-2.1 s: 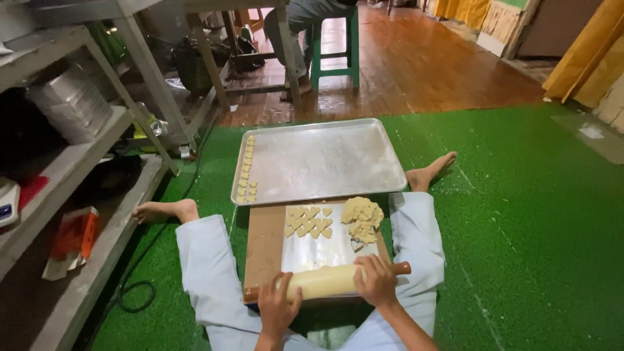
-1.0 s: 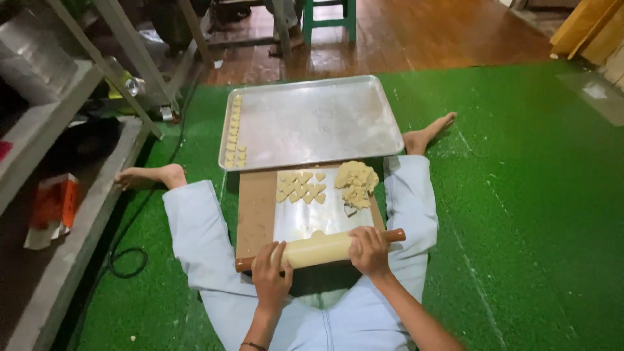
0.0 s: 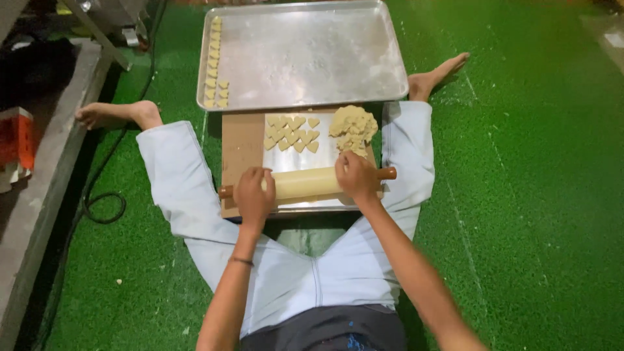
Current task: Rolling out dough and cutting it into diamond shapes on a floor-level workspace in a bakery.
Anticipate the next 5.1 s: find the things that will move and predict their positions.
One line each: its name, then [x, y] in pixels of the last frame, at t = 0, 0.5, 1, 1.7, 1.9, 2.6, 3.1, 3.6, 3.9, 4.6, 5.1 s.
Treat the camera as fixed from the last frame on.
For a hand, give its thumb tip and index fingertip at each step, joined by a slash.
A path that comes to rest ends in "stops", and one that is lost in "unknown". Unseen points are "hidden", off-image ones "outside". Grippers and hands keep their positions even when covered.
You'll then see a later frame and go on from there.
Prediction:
cream rolling pin with wooden handles: [307, 182] [304, 178] [321, 243] [324, 253] [322, 252] [319, 213] [314, 181] [314, 181] [314, 192] [314, 187] [315, 194]
small flat piece of dough: [311, 184] [311, 184] [311, 184] [306, 199] [308, 199] [315, 196] [315, 196] [315, 196] hidden hidden hidden
left hand: [269, 176]/[270, 173] [266, 162]/[266, 164] [284, 249]/[286, 227] [297, 271]/[281, 243] [297, 270]/[280, 243] [290, 229]/[279, 199] [276, 163]/[274, 167] [277, 163]/[276, 166] [277, 194]/[277, 180] [278, 185]/[277, 174] [277, 201]/[280, 185]
right hand: [338, 162]/[341, 165] [334, 154]/[338, 162] [322, 202]/[325, 192] [306, 198]/[308, 197] [314, 197]/[315, 191] [349, 189]/[351, 187] [337, 151]/[340, 151] [339, 150]/[344, 137] [341, 170]/[346, 155] [340, 165]/[347, 151] [341, 177]/[346, 161]

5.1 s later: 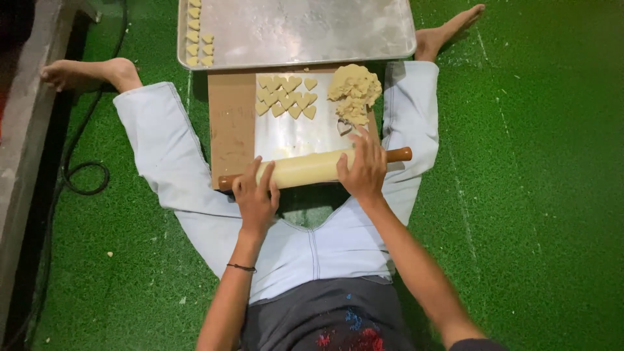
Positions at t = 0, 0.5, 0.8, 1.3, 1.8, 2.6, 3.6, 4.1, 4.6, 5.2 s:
cream rolling pin with wooden handles: [314, 169] [313, 161] [313, 156] [310, 153] [313, 156] [315, 157] [314, 157] [311, 155] [309, 145] [304, 195]
left hand: [273, 176]/[275, 158] [272, 162]/[272, 148] [276, 154]/[273, 142] [189, 187]/[183, 176] [37, 80]/[46, 93] [51, 84]/[60, 92] [54, 87]/[58, 98] [289, 158]/[279, 143] [279, 129]/[272, 127] [268, 195]/[271, 174]
right hand: [342, 150]/[348, 132] [340, 141]/[350, 128] [337, 134]/[344, 119] [334, 134]/[338, 121] [337, 134]/[341, 123] [339, 136]/[343, 128] [338, 136]/[342, 128] [333, 138]/[338, 129] [331, 120]/[337, 109] [313, 187]/[314, 172]

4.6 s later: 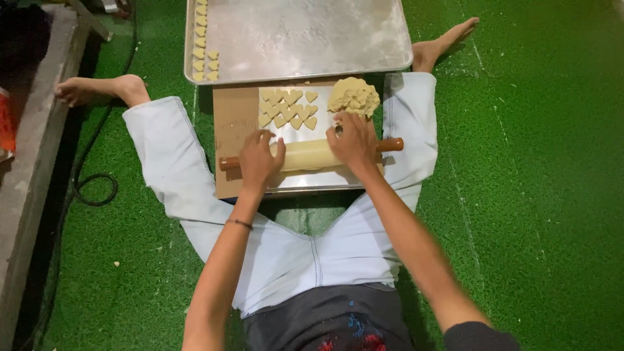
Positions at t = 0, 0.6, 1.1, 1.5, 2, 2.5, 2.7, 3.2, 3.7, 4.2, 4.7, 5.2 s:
cream rolling pin with wooden handles: [311, 155] [308, 203] [308, 220] [309, 221] [309, 221] [309, 220] [308, 220] [306, 146] [306, 144] [309, 151] stops
small flat piece of dough: hidden hidden [309, 203] [317, 156] stops
heart-shaped metal cookie cutter: [338, 130] [338, 130] [338, 130] [340, 137] [335, 147] [319, 156] stops
left hand: [282, 140]/[275, 138] [272, 204]/[275, 183] [271, 216]/[275, 200] [274, 217]/[276, 201] [270, 218]/[276, 199] [270, 219]/[277, 198] [270, 219]/[276, 198] [274, 165]/[267, 131] [289, 159]/[272, 127] [292, 165]/[273, 134] stops
right hand: [332, 130]/[337, 120] [316, 194]/[316, 180] [317, 200]/[316, 199] [330, 145]/[335, 133] [334, 149]/[332, 147] [325, 160]/[319, 157] [330, 166]/[322, 159] [339, 130]/[343, 127] [343, 127]/[339, 127] [344, 137]/[340, 135] stops

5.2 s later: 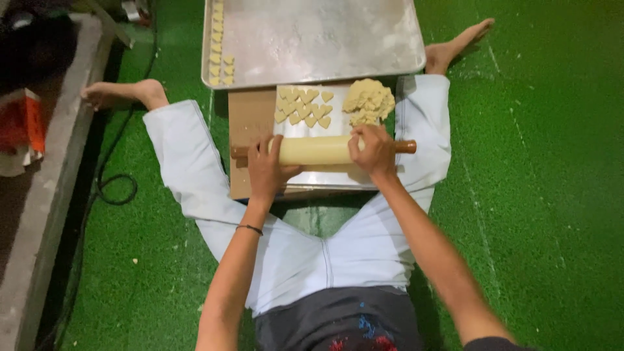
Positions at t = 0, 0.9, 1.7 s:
cream rolling pin with wooden handles: [322, 150] [325, 218] [321, 229]
small flat piece of dough: [328, 154] [328, 154] [323, 171]
heart-shaped metal cookie cutter: [329, 154] [329, 154] [324, 171]
left hand: [303, 166]/[284, 134] [310, 239]/[289, 208] [307, 247]/[282, 223]
right hand: [354, 134]/[352, 134] [358, 200]/[357, 198] [323, 180]/[327, 161]

